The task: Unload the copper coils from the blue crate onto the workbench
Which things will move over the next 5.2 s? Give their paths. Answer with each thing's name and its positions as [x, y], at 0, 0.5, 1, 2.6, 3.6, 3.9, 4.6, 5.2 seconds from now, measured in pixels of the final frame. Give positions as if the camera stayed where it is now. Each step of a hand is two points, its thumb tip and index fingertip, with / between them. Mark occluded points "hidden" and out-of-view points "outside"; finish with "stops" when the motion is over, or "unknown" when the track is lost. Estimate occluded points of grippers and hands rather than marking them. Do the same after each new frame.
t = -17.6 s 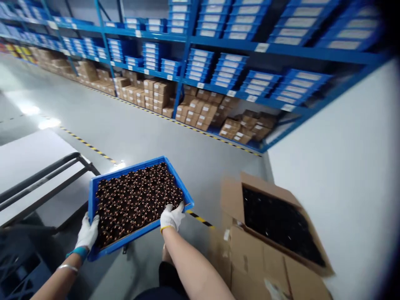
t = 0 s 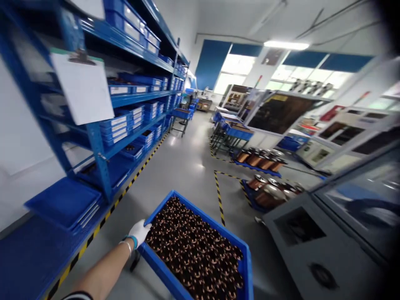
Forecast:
blue crate of copper coils: [194, 250] [207, 195] [204, 164] [207, 123] [207, 115] [207, 113] [208, 108] [206, 105]
left hand: [149, 223]/[147, 223] [176, 183]/[175, 186] [184, 160]/[181, 163] [197, 122]/[195, 124] [199, 113]/[198, 115] [200, 111]/[199, 112] [202, 107]/[201, 108] [200, 104]/[200, 106]

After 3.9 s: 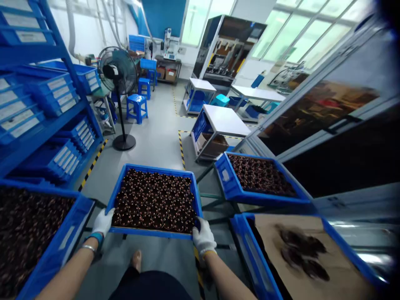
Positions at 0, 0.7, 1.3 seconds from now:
blue crate of copper coils: [156, 201] [166, 128] [160, 103]
left hand: [113, 207]/[112, 211] [143, 128]/[141, 133] [143, 105]/[142, 109]
right hand: [195, 226]/[196, 216] [188, 136]/[188, 134] [177, 107]/[177, 107]

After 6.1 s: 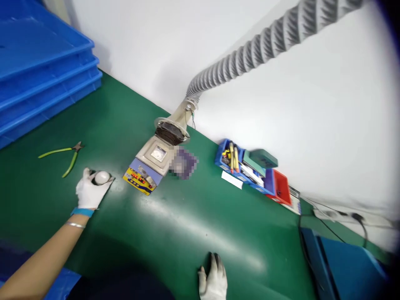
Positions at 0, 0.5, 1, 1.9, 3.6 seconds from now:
small round white tin: [102, 178] [153, 216] [170, 187] stops
left hand: [114, 178]/[96, 170] [160, 219]/[150, 203] [178, 189]/[162, 179] [137, 177]/[120, 167] [168, 119]/[164, 110]
right hand: [203, 267]/[213, 254] [204, 268]/[213, 255] [209, 266]/[216, 253] [146, 206]/[159, 189] [194, 124]/[199, 124]

